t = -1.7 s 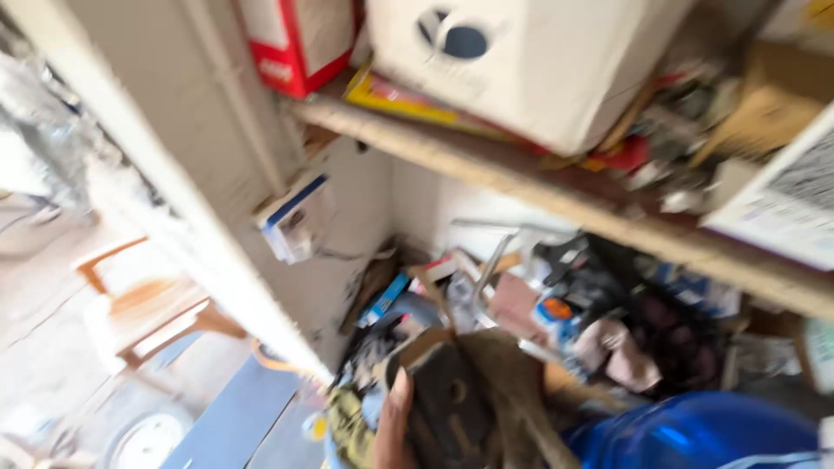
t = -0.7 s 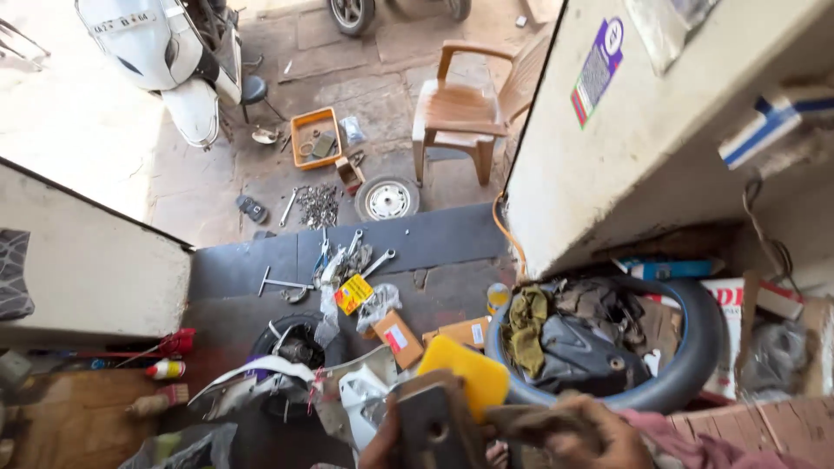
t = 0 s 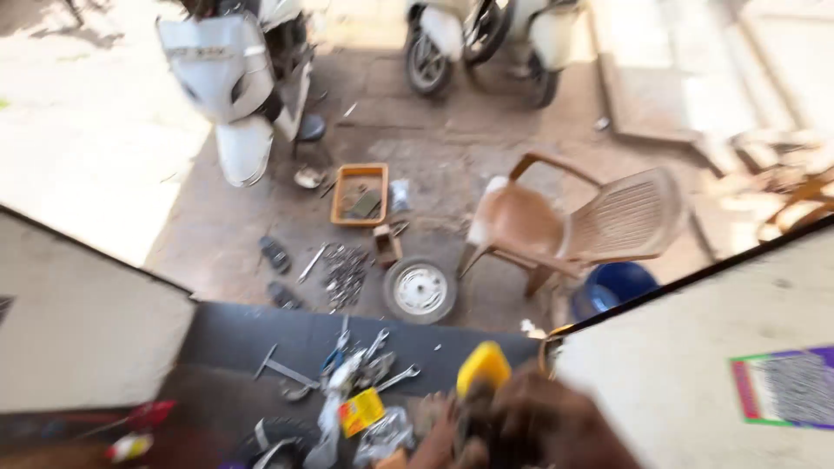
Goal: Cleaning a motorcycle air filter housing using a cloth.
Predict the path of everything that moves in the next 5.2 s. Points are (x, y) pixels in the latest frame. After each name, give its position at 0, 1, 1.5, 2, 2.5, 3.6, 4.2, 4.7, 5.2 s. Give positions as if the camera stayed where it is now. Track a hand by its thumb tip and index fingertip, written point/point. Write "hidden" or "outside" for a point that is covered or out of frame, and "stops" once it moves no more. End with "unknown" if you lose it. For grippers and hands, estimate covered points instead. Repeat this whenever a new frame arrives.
black air filter housing: (474, 423) (420, 131) (357, 80) (359, 114) (350, 123) (360, 218) (341, 319) (343, 279) (352, 245)
yellow foam filter: (483, 370) (389, 52) (333, 7) (340, 59) (352, 74) (372, 189) (374, 331) (355, 317) (355, 317)
dirty grey-brown cloth: (519, 423) (416, 91) (381, 80) (331, 96) (339, 134) (337, 227) (380, 307) (389, 283) (364, 257)
left hand: (436, 393)/(442, 372) (402, 114)/(419, 131) (330, 69)/(355, 78) (350, 101)/(362, 118) (357, 102)/(374, 123) (376, 198)/(376, 222) (361, 296)/(368, 308) (359, 262)/(357, 287) (361, 224)/(368, 244)
right hand: (496, 423)/(489, 405) (404, 78)/(399, 81) (379, 75)/(391, 83) (341, 108)/(354, 107) (343, 127)/(351, 135) (369, 228)/(381, 237) (379, 347)/(382, 357) (359, 317)/(368, 328) (360, 245)/(366, 248)

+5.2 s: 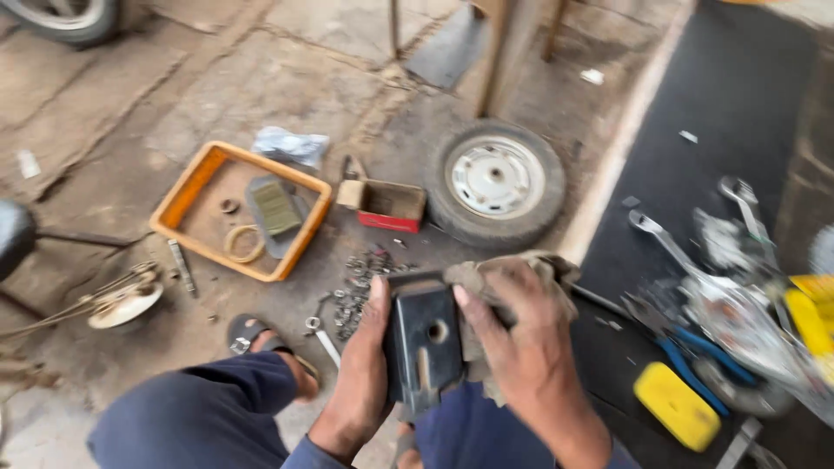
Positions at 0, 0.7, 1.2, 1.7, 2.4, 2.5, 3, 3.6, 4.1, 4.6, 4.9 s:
black air filter housing: (424, 341) (301, 243) (318, 247) (330, 268) (337, 263) (343, 258) (343, 264) (356, 269) (371, 289) (364, 271) (376, 295)
dirty grey-brown cloth: (508, 300) (414, 263) (347, 238) (412, 292) (392, 276) (395, 282) (410, 287) (421, 283) (411, 317) (415, 327) (415, 334)
left hand: (374, 283)/(432, 294) (217, 211)/(303, 185) (275, 249)/(352, 215) (279, 255)/(322, 236) (292, 243)/(336, 230) (298, 234)/(333, 221) (294, 225)/(352, 237) (312, 221)/(367, 239) (325, 228)/(360, 288) (339, 240)/(359, 230) (337, 250)/(367, 250)

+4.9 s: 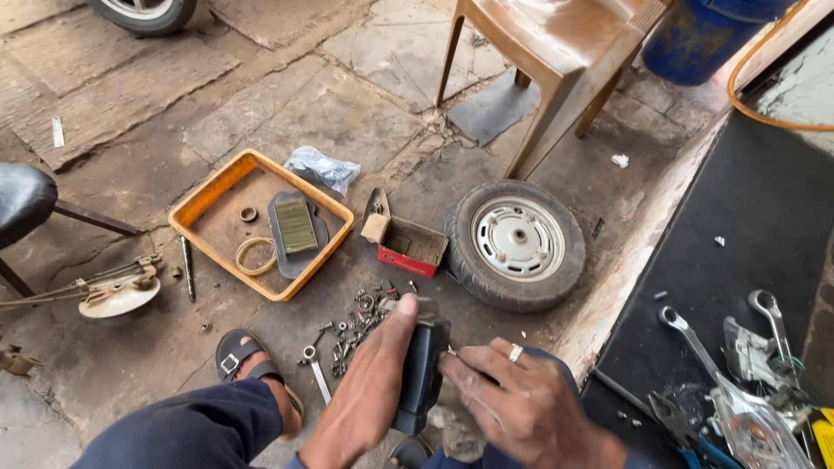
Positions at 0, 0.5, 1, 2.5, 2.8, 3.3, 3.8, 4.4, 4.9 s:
black air filter housing: (422, 369) (425, 334) (431, 368) (374, 341) (371, 336) (373, 336) (385, 333) (393, 328) (408, 334)
dirty grey-brown cloth: (463, 423) (466, 413) (473, 405) (455, 413) (413, 421) (415, 425) (427, 400) (417, 419) (423, 419)
left hand: (397, 316)/(414, 314) (431, 335)/(421, 297) (408, 326)/(436, 313) (306, 282)/(398, 281) (304, 294)/(384, 285) (320, 281)/(393, 286) (337, 284)/(395, 297) (352, 284)/(401, 306) (373, 288)/(398, 296)
right hand: (459, 379)/(453, 348) (461, 347)/(450, 350) (476, 336)/(453, 314) (468, 349)/(466, 327) (425, 371)/(424, 345) (430, 391)/(416, 364) (415, 360)/(415, 344) (417, 366)/(420, 342) (424, 352)/(430, 337)

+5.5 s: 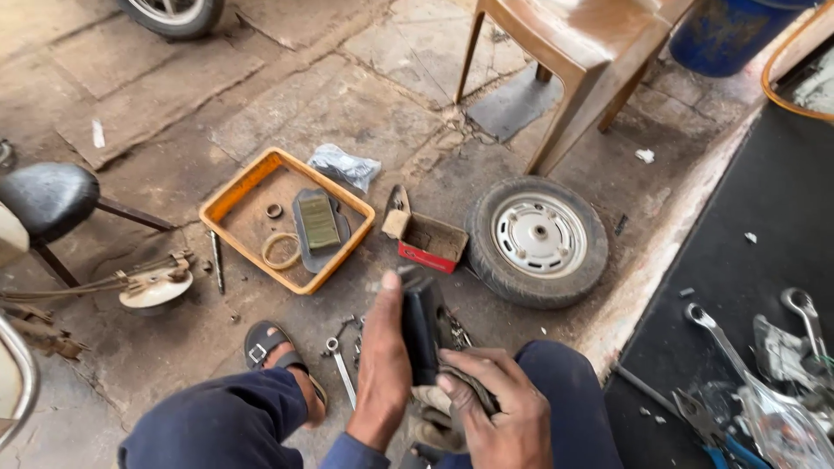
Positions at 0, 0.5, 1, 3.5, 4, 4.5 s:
black air filter housing: (420, 328) (429, 332) (401, 317) (483, 363) (461, 331) (417, 357)
left hand: (382, 280)/(431, 312) (396, 281)/(425, 303) (343, 283)/(398, 281) (463, 317)/(472, 318) (440, 302)/(466, 295) (395, 303)/(427, 292)
right hand: (447, 375)/(454, 357) (446, 345)/(454, 331) (469, 348)/(478, 335) unknown

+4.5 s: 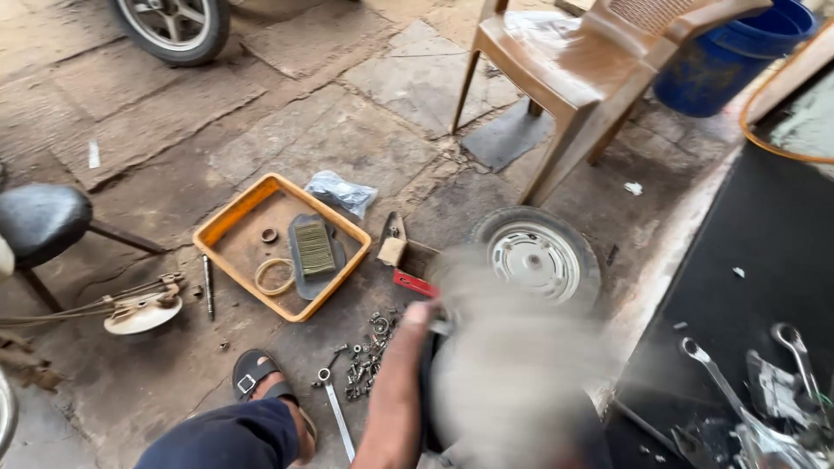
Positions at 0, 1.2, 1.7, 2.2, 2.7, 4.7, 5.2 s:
black air filter housing: (431, 378) (475, 371) (449, 388) (435, 354) (426, 388) (440, 317) (436, 331)
dirty grey-brown cloth: hidden (509, 390) (489, 416) (478, 408) (463, 398) hidden (458, 413)
left hand: (412, 322)/(443, 312) (463, 326)/(462, 336) (439, 350)/(442, 344) (453, 312)/(444, 318) (432, 294)/(454, 315) (370, 256)/(462, 255) (417, 284)/(461, 276)

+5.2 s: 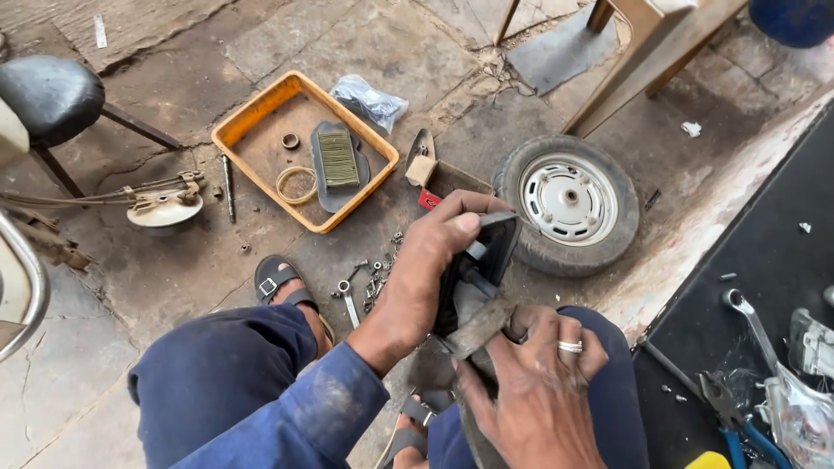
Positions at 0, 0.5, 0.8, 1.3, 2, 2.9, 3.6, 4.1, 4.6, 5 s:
black air filter housing: (474, 276) (477, 275) (471, 260) (469, 248) (446, 292) (457, 295) (464, 301) (461, 295) (453, 301) (453, 303)
dirty grey-brown cloth: (477, 358) (440, 382) (444, 373) (478, 284) (473, 404) (484, 406) (467, 408) (477, 393) (507, 422) (494, 416)
left hand: (462, 222)/(504, 217) (471, 238)/(500, 228) (445, 207)/(487, 220) (451, 212)/(487, 209) (453, 226)/(476, 244) (474, 241)/(488, 249) (479, 231)/(498, 262) (473, 218)/(496, 249) (471, 228)/(485, 258) (474, 222)/(488, 262)
right hand: (458, 369)/(480, 331) (457, 355)/(462, 317) (453, 356)/(453, 320) (448, 310)/(459, 305) (472, 314)/(472, 288) (467, 315)/(479, 293) (460, 312)/(468, 282) (489, 313)/(496, 296) (466, 324)/(464, 292) (457, 333)/(475, 284)

